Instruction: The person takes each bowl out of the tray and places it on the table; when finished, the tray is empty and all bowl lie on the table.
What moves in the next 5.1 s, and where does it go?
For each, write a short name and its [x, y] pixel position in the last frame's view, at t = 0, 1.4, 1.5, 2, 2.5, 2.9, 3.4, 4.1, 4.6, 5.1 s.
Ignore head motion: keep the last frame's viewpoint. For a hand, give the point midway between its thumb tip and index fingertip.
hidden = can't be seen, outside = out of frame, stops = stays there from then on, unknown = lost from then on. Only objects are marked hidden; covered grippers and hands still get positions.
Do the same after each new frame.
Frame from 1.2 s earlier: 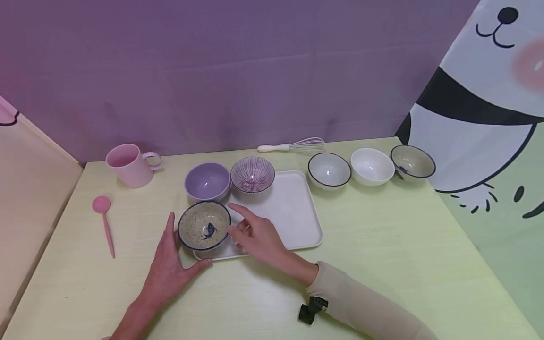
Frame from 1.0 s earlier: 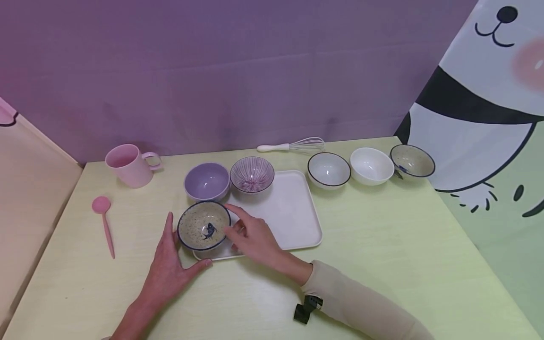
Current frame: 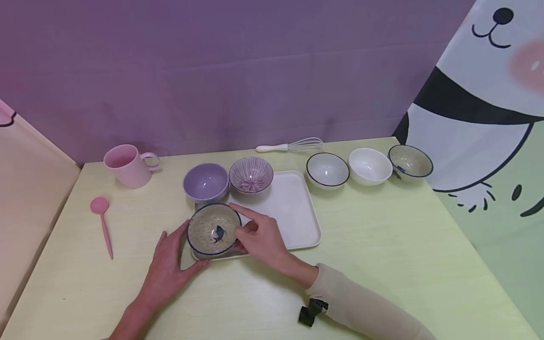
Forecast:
beige bowl with blue rim: [214, 230] [283, 217] [288, 217] [314, 215] [337, 214] [355, 212] [380, 209] [407, 204] [417, 203] [423, 203]
right hand: [246, 216] [315, 208] [320, 208] [345, 207] [368, 207] [387, 208] [411, 206] [436, 205] [446, 206] [451, 207]

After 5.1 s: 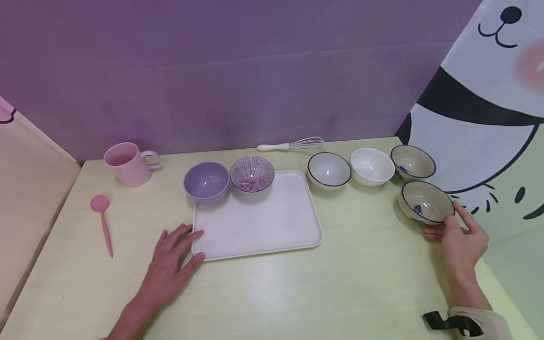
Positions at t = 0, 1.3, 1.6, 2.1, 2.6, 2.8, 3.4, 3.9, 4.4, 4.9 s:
right hand: [454, 208] [458, 204] [456, 203] [418, 204] [370, 209] [354, 211] [319, 213] [298, 205] [291, 193] [285, 177]

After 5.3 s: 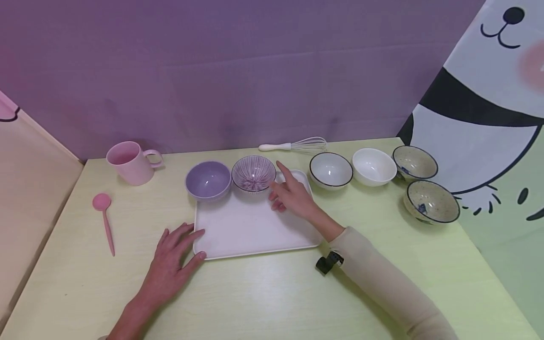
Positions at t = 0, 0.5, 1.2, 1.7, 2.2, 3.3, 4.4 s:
purple striped bowl: [253, 175] [253, 175] [254, 176] [258, 177] [266, 185] [304, 202] [349, 212]
right hand: [284, 172] [280, 168] [281, 170] [286, 172] [294, 179] [331, 198] [374, 209]

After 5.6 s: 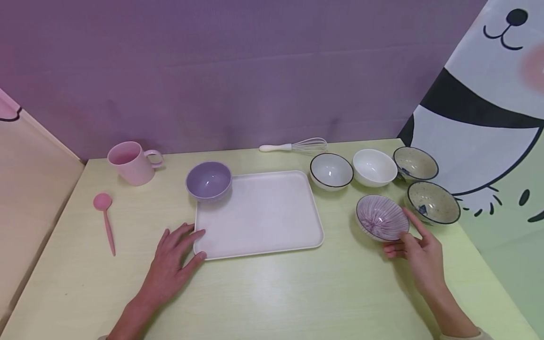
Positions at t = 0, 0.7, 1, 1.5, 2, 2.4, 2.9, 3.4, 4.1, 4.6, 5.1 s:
purple striped bowl: [382, 219] [385, 213] [385, 210] [388, 208] stops
right hand: [407, 217] [410, 212] [409, 210] [412, 209] [413, 208] [413, 208] [408, 211] [397, 214] [396, 217] [399, 215] [401, 215]

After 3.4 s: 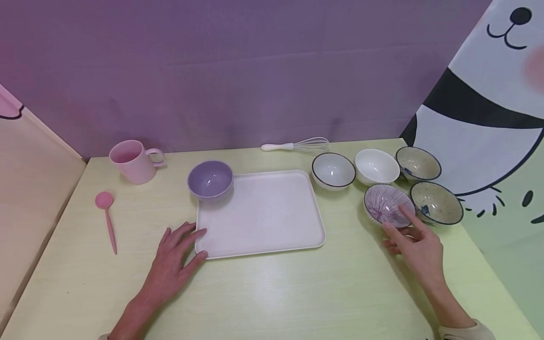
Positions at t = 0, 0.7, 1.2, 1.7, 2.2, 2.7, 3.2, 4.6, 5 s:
right hand: [399, 214] [398, 217] [401, 215] [404, 215] [391, 211] [367, 207] [339, 203] [275, 200] [262, 196]

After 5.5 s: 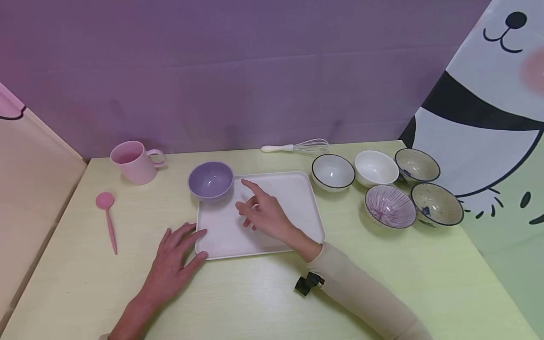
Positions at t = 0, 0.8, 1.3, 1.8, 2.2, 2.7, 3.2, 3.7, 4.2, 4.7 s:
solid purple bowl: [211, 181] [211, 181] [211, 181] [211, 181] [210, 182] [211, 182] [215, 185] [225, 191] [239, 193] [256, 197]
right hand: [251, 191] [244, 177] [240, 176] [239, 176] [240, 175] [241, 177] [245, 178] [256, 183] [271, 186] [287, 190]

